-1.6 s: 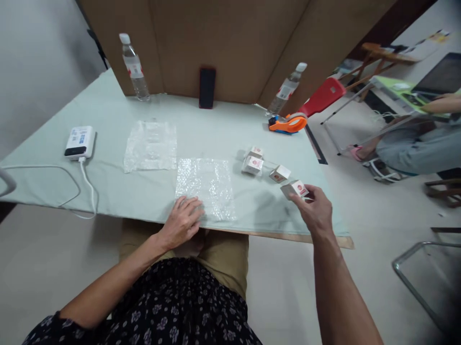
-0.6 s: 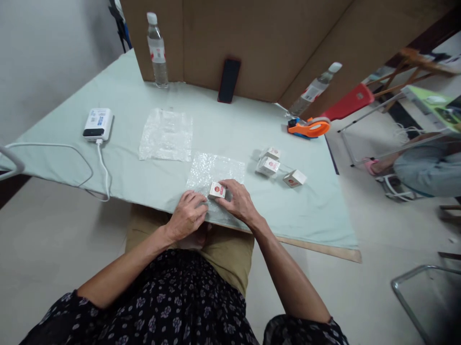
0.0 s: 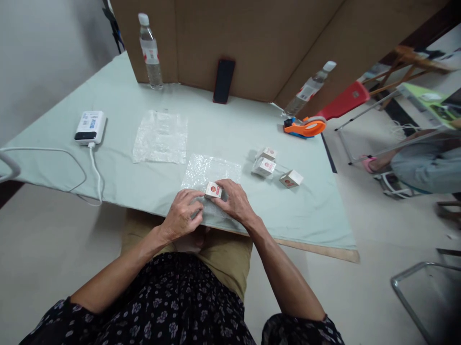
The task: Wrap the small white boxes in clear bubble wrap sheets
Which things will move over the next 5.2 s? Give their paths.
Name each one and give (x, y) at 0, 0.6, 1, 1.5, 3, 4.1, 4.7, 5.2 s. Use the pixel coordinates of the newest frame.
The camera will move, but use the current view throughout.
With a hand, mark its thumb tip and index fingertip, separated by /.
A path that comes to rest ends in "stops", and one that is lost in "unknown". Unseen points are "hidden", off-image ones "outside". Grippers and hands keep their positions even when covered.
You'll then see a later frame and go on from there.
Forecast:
left hand: (200, 209)/(204, 211) (207, 190)/(207, 191) stops
right hand: (213, 197)/(213, 185) (219, 196)/(219, 194) (220, 193)/(221, 197) (219, 200)/(215, 195) (218, 202)/(212, 198) (222, 192)/(230, 180) (213, 199)/(213, 177) (226, 184)/(230, 173)

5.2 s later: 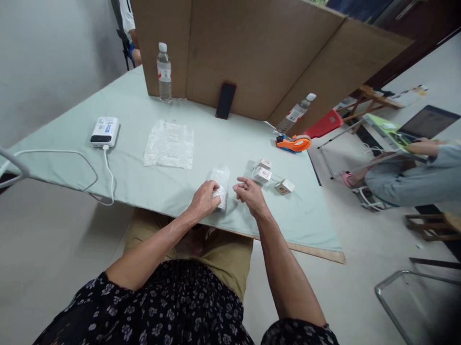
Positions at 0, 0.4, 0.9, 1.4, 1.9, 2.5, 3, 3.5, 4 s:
small white box with red logo: (219, 199) (221, 200) (219, 200) (216, 202) (217, 197) (218, 197) (216, 195) (217, 194) (242, 190)
clear bubble wrap sheet: (219, 188) (221, 187) (221, 194) (218, 200) (217, 196) (217, 196) (216, 194) (217, 194) (241, 190)
left hand: (216, 197)/(218, 191) (217, 198)/(226, 188) (216, 196)/(216, 182) (212, 199)/(218, 194) (217, 201)/(217, 185) (219, 197)/(216, 177) stops
right hand: (230, 188)/(233, 179) (220, 180)/(226, 183) (223, 189)/(221, 189) (218, 209)/(218, 196) (223, 192)/(222, 199) (222, 186)/(219, 187) (217, 199)/(215, 189) (216, 201)/(217, 185) (241, 196)/(243, 184)

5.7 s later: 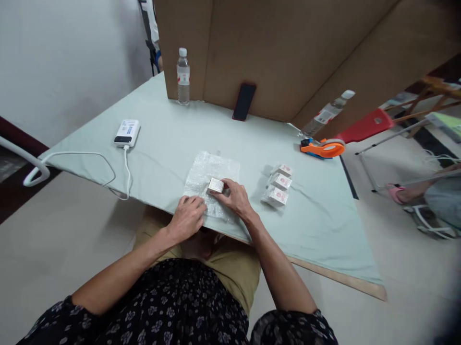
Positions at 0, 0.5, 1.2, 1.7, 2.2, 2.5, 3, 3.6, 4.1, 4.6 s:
small white box with red logo: (216, 186) (213, 187) (216, 185) (215, 192) (210, 192) stops
left hand: (199, 214)/(206, 210) (199, 202)/(204, 203) (210, 187)/(209, 187) (208, 189)/(208, 190) (198, 188)/(201, 181) (195, 186)/(187, 178) (196, 185)/(191, 186) (205, 184)/(199, 178) (197, 187)/(193, 188) (204, 184)/(201, 183)
right hand: (214, 193)/(218, 182) (216, 195)/(218, 183) (220, 188)/(221, 190) (223, 187)/(222, 188) (211, 195)/(208, 193) (209, 194)/(209, 193) (209, 194)/(208, 192) (209, 194)/(208, 191) (210, 195)/(206, 191) (210, 199)/(207, 191)

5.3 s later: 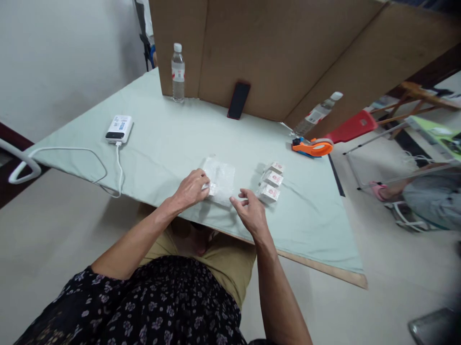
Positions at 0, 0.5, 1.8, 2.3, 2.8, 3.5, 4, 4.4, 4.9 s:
small white box with red logo: (210, 190) (211, 190) (209, 189) (211, 191) (207, 191) (203, 196) (202, 196) (201, 192) (199, 191)
clear bubble wrap sheet: (218, 180) (218, 180) (211, 177) (212, 177) (209, 190) (203, 193) (203, 193) (201, 191) (199, 190)
left hand: (206, 188)/(209, 186) (206, 189)/(208, 186) (207, 190)/(211, 172) (208, 190)/(212, 183) (206, 191)/(208, 179) (198, 198)/(205, 180) (200, 195)/(208, 181) (201, 190)/(204, 181) (195, 190)/(199, 172)
right hand: (231, 196)/(236, 189) (221, 188)/(227, 183) (222, 176)/(222, 174) (210, 167)/(215, 172) (209, 193)/(204, 188) (205, 187)/(206, 190) (204, 184)/(207, 184) (204, 187)/(202, 187) (201, 197)/(199, 188)

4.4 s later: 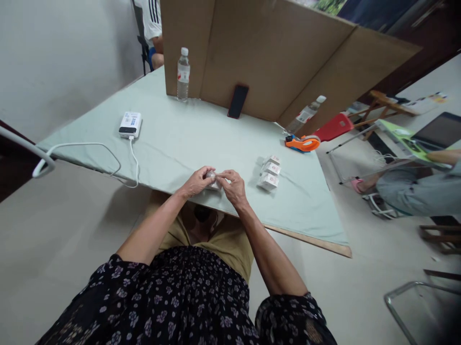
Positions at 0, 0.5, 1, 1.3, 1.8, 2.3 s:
left hand: (215, 179)/(216, 172) (208, 179)/(209, 164) (208, 177)/(210, 166) (209, 178)/(211, 167) (211, 179)/(212, 166) (211, 188)/(213, 169)
right hand: (217, 176)/(214, 177) (214, 186)/(211, 177) (213, 185)/(212, 177) (220, 188)/(226, 172) (216, 184)/(214, 177) (217, 187)/(216, 178)

